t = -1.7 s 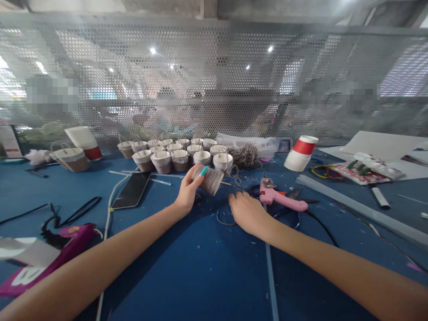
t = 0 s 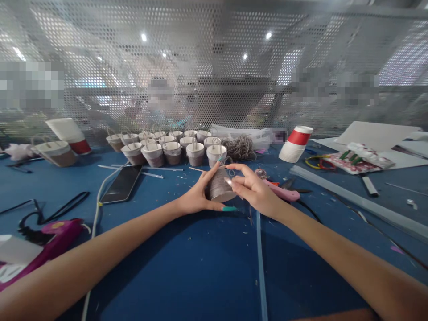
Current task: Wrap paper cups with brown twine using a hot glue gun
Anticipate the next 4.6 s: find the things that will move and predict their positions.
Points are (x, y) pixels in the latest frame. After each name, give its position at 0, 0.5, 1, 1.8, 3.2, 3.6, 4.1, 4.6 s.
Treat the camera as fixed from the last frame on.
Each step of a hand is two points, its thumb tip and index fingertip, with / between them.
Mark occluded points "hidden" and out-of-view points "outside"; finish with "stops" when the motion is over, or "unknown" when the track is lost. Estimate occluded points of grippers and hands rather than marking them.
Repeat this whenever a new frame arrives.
twine-wrapped paper cup: (221, 185) (222, 185) (222, 185) (222, 185) (221, 186) (221, 185) (220, 185) (212, 169)
left hand: (224, 208)/(220, 162) (215, 191)/(222, 164) (216, 196)/(221, 164) (215, 194)/(221, 165) (215, 191)/(219, 164) (213, 191)/(219, 164) (218, 197)/(218, 164) (217, 183)/(202, 156)
right hand: (229, 181)/(225, 169) (229, 182)/(224, 171) (229, 184)/(224, 173) (232, 185)/(226, 175) (229, 188)/(227, 175) (233, 188)/(228, 175) (234, 188)/(228, 175) (234, 182)/(234, 168)

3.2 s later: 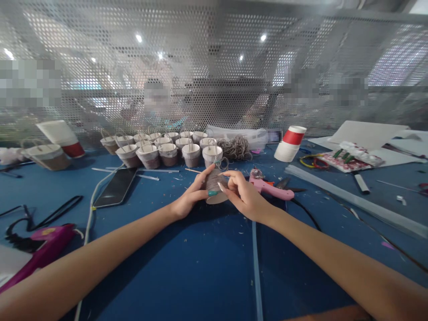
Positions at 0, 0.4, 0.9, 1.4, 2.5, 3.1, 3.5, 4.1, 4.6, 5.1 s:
twine-wrapped paper cup: (216, 186) (216, 186) (215, 186) (207, 170) (202, 172) (205, 174) stops
pink hot glue gun: (267, 187) (267, 187) (267, 187) (267, 187) hidden (270, 163) (257, 180) stops
left hand: (210, 192)/(214, 165) (208, 192)/(214, 165) (213, 198)/(214, 165) (212, 184)/(198, 157) (206, 181)/(195, 165) (208, 186)/(199, 165) (208, 189)/(199, 167) stops
right hand: (224, 189)/(222, 176) (228, 188)/(223, 175) (230, 188)/(223, 176) (229, 183)/(229, 168) unknown

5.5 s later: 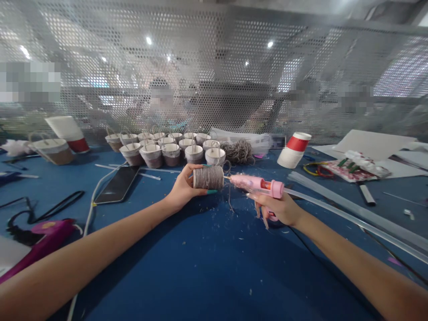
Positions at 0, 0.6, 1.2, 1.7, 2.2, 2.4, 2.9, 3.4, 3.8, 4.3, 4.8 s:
twine-wrapped paper cup: (208, 177) (207, 176) (208, 177) (208, 177) (209, 178) (209, 179) (210, 181) (211, 181) (211, 180) (214, 187) (217, 198)
pink hot glue gun: (259, 185) (258, 186) (259, 186) (258, 187) (260, 186) (261, 185) (262, 183) (265, 177) (257, 190) (252, 188) (252, 188)
left hand: (210, 193)/(202, 170) (210, 191)/(201, 169) (210, 190)/(201, 168) (210, 190)/(201, 168) (210, 193)/(202, 170) (210, 194)/(202, 170) (211, 197)/(204, 171) (212, 197)/(206, 171) (210, 192)/(207, 169) (209, 191)/(214, 170) (211, 199)/(222, 177)
right hand: (248, 196)/(256, 210) (248, 198)/(256, 211) (249, 199)/(261, 215) (249, 199)/(262, 216) (250, 196)/(264, 214) (250, 196)/(260, 210) (250, 194)/(264, 208) (257, 184)/(264, 186) (261, 199)/(259, 176) (243, 192)/(245, 191) (257, 183)/(255, 195)

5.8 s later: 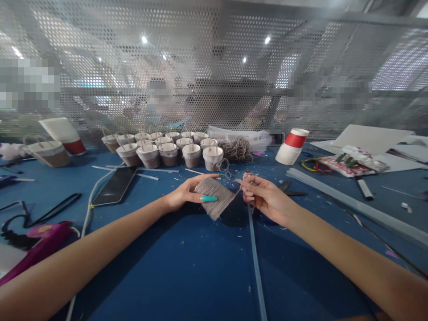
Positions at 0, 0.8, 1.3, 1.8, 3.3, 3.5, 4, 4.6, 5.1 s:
twine-wrapped paper cup: (215, 197) (215, 197) (216, 199) (217, 200) (213, 196) (215, 197) (212, 180) (209, 178) (208, 176)
pink hot glue gun: (249, 189) (249, 189) (249, 189) (249, 189) (249, 189) (249, 189) (256, 191) (255, 182) (258, 178)
left hand: (207, 200)/(219, 177) (205, 205)/(218, 179) (204, 209)/(216, 181) (205, 213)/(217, 182) (213, 209)/(216, 183) (212, 211)/(219, 181) (194, 189)/(212, 174) (198, 184)/(208, 172) (195, 185)/(207, 168)
right hand: (243, 185)/(247, 184) (239, 187)/(245, 187) (236, 188)/(244, 189) (235, 189)/(243, 190) (263, 173)/(269, 173) (257, 184)/(273, 186) (272, 203)/(271, 194) (267, 190)/(262, 185) (254, 188)/(256, 202)

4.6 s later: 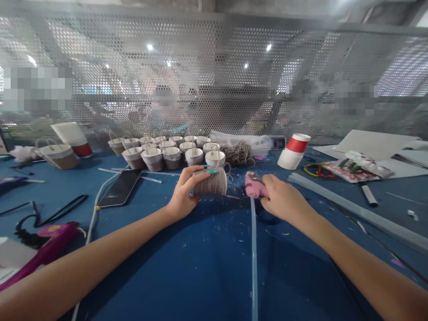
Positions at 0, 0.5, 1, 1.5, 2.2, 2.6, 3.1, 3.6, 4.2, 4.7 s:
right hand: (269, 195)/(264, 190) (255, 192)/(257, 206) (248, 196)/(261, 211) (251, 196)/(264, 209) (251, 198)/(265, 210) (252, 198)/(266, 208) (253, 203)/(264, 213) (254, 204)/(264, 215) (255, 208)/(254, 213) (254, 206)/(264, 213)

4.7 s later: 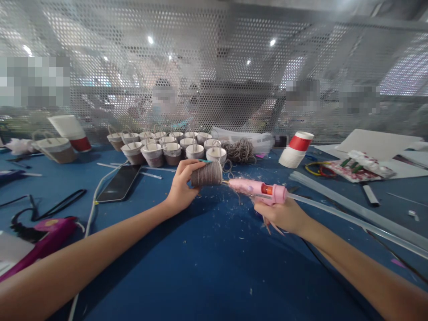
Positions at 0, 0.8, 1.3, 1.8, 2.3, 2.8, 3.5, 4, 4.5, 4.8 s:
twine-wrapped paper cup: (207, 174) (209, 176) (206, 178) (211, 186) (218, 194) (219, 197) stops
pink hot glue gun: (259, 190) (271, 178) (259, 193) (254, 186) stops
left hand: (202, 183)/(205, 166) (202, 185)/(208, 167) (201, 192)/(205, 167) (202, 197)/(212, 173) (203, 201)/(220, 182) (204, 201)/(223, 185) (207, 202)/(225, 189) stops
right hand: (256, 204)/(266, 211) (261, 186)/(270, 190) (258, 200)/(261, 186) (247, 194)/(250, 205) (246, 197)/(248, 205) (249, 188)/(252, 202) (247, 186)/(246, 196) (246, 185)/(247, 194) (245, 186)/(245, 194) (245, 186)/(246, 190)

